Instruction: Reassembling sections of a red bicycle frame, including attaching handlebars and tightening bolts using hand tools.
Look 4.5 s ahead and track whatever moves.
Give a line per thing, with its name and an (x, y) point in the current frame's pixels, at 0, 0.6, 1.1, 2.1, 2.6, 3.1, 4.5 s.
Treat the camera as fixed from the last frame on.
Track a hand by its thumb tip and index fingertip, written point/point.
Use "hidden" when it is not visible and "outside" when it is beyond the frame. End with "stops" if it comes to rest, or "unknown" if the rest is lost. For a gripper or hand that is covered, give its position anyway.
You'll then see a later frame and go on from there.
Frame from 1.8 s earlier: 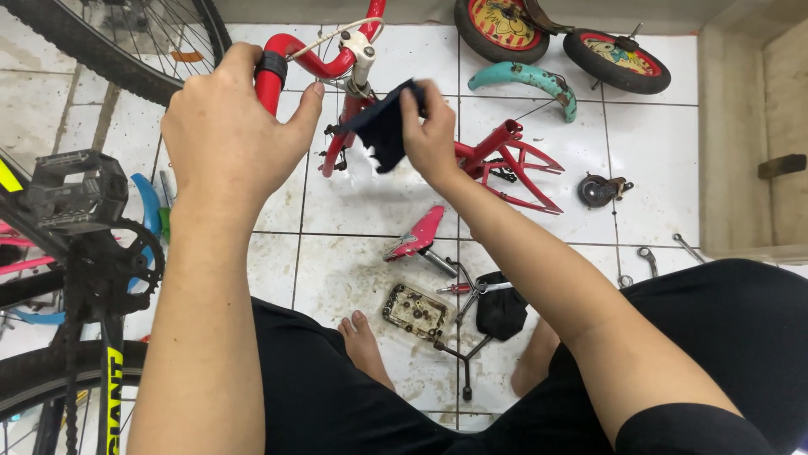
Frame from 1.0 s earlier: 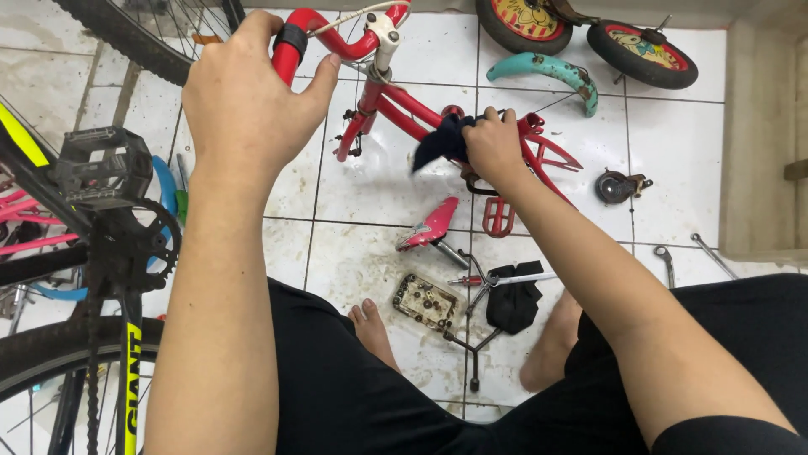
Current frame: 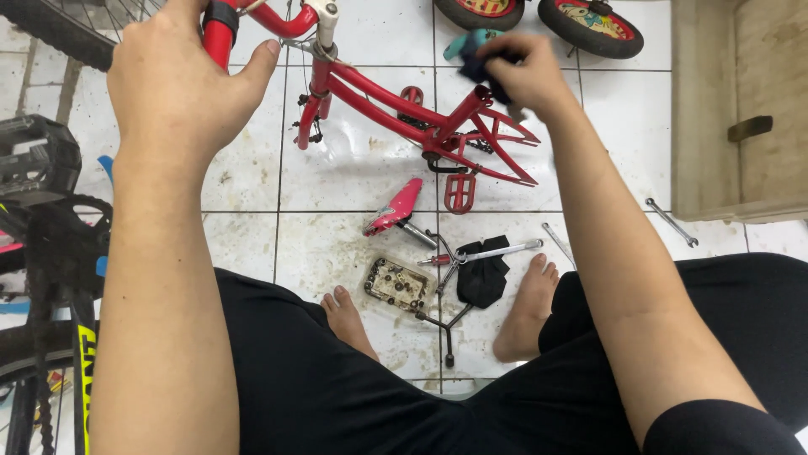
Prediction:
dark navy cloth: (486, 63) (460, 99) (295, 26) (300, 56) (315, 64) (324, 18) (479, 288)
red bicycle frame with handlebar: (347, 82) (346, 83) (351, 97) (331, 63) (333, 67) (328, 68) hidden
left hand: (260, 48)/(220, 19) (249, 27)/(210, 17) (258, 7)/(237, 33) (287, 44)/(231, 33) (285, 43)/(228, 26) (287, 47)/(234, 31) unknown
right hand: (492, 65)/(480, 54) (482, 92)/(468, 81) (325, 30)/outside (326, 67)/(313, 25) (346, 72)/(327, 49) (355, 51)/(328, 22) (469, 248)/(467, 245)

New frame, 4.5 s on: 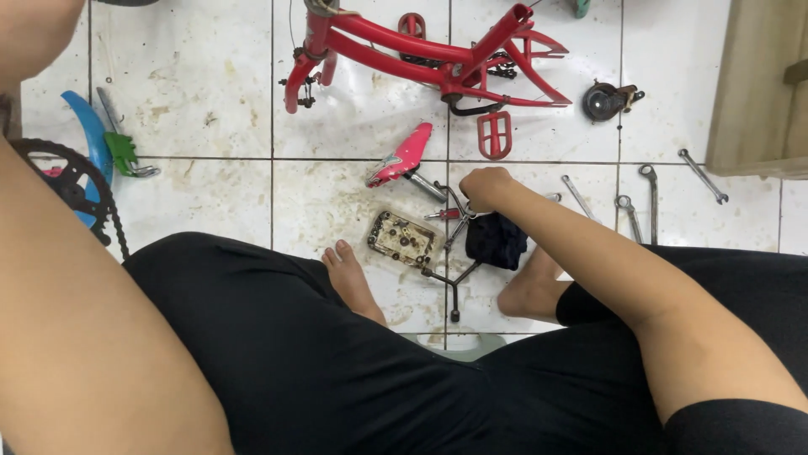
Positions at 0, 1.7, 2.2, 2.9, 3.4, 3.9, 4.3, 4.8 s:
red bicycle frame with handlebar: hidden hidden hidden (311, 29) (292, 18) (295, 10) (331, 8) (360, 12)
small red-handled screwdriver: (446, 215) (459, 224) (452, 158) outside outside outside outside outside
right hand: (476, 200)/(473, 198) (457, 231)/(452, 215) (450, 152)/(455, 157) (398, 31)/(385, 24) outside outside/(300, 26) (355, 34)/(351, 31) outside

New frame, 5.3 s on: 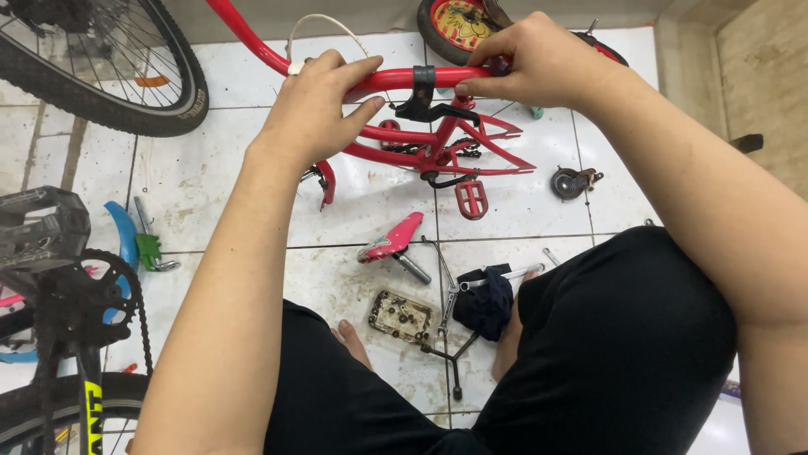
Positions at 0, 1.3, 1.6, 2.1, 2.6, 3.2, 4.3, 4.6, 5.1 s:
red bicycle frame with handlebar: (366, 139) (371, 142) (370, 143) (395, 144) stops
small red-handled screwdriver: (497, 63) (516, 67) (517, 69) (521, 68) (513, 41) (489, 81) (466, 92) stops
left hand: (375, 102)/(374, 63) (370, 74)/(374, 11) (366, 85)/(368, 3) (405, 105)/(400, 69) (407, 91)/(398, 85) (406, 90)/(397, 83) (404, 80)/(396, 74) stops
right hand: (462, 93)/(476, 70) (483, 88)/(492, 67) (486, 91)/(492, 68) (489, 88)/(494, 65) (520, 59)/(493, 34) (489, 96)/(491, 62) (465, 96)/(487, 93) (467, 95)/(487, 92) (471, 95)/(489, 89)

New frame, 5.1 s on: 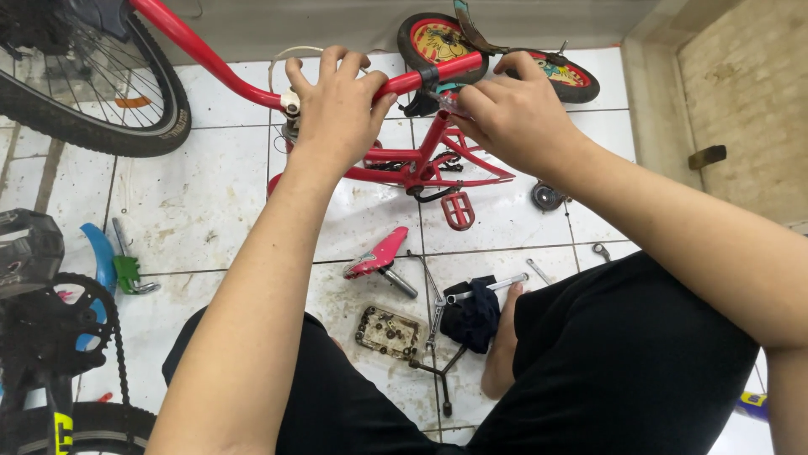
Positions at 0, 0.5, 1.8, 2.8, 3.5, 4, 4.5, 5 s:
small red-handled screwdriver: (451, 104) (453, 102) (471, 98) (464, 101) (457, 105) (472, 100) (467, 94) (462, 99)
left hand: (389, 95)/(379, 88) (395, 95)/(383, 89) (406, 100)/(400, 97) (407, 98)/(401, 89) (413, 100)/(403, 94) (415, 100)/(401, 93) (419, 101)/(405, 96) (421, 102)/(412, 98)
right hand: (454, 113)/(472, 107) (461, 114)/(462, 110) (471, 109)/(488, 110) (462, 108)/(483, 106) (455, 97)/(452, 133) (455, 104)/(470, 97) (453, 88)/(488, 97) (470, 77)/(485, 126)

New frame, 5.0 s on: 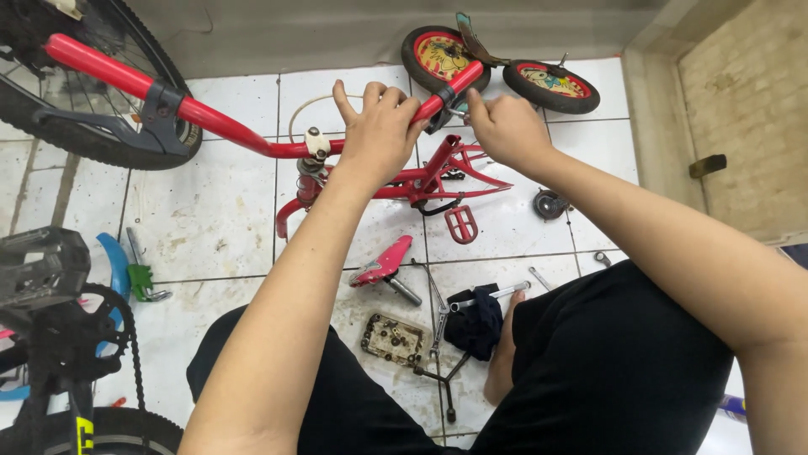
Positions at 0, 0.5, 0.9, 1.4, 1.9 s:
red bicycle frame with handlebar: (390, 186) (404, 170) (412, 159) (410, 159) (404, 164)
small red-handled screwdriver: (463, 115) (468, 108) (476, 102) (464, 117) (464, 127)
right hand: (471, 95)/(486, 140) (460, 99)/(470, 125) (465, 101)/(469, 91) (453, 118)/(480, 126) (470, 103)/(477, 138)

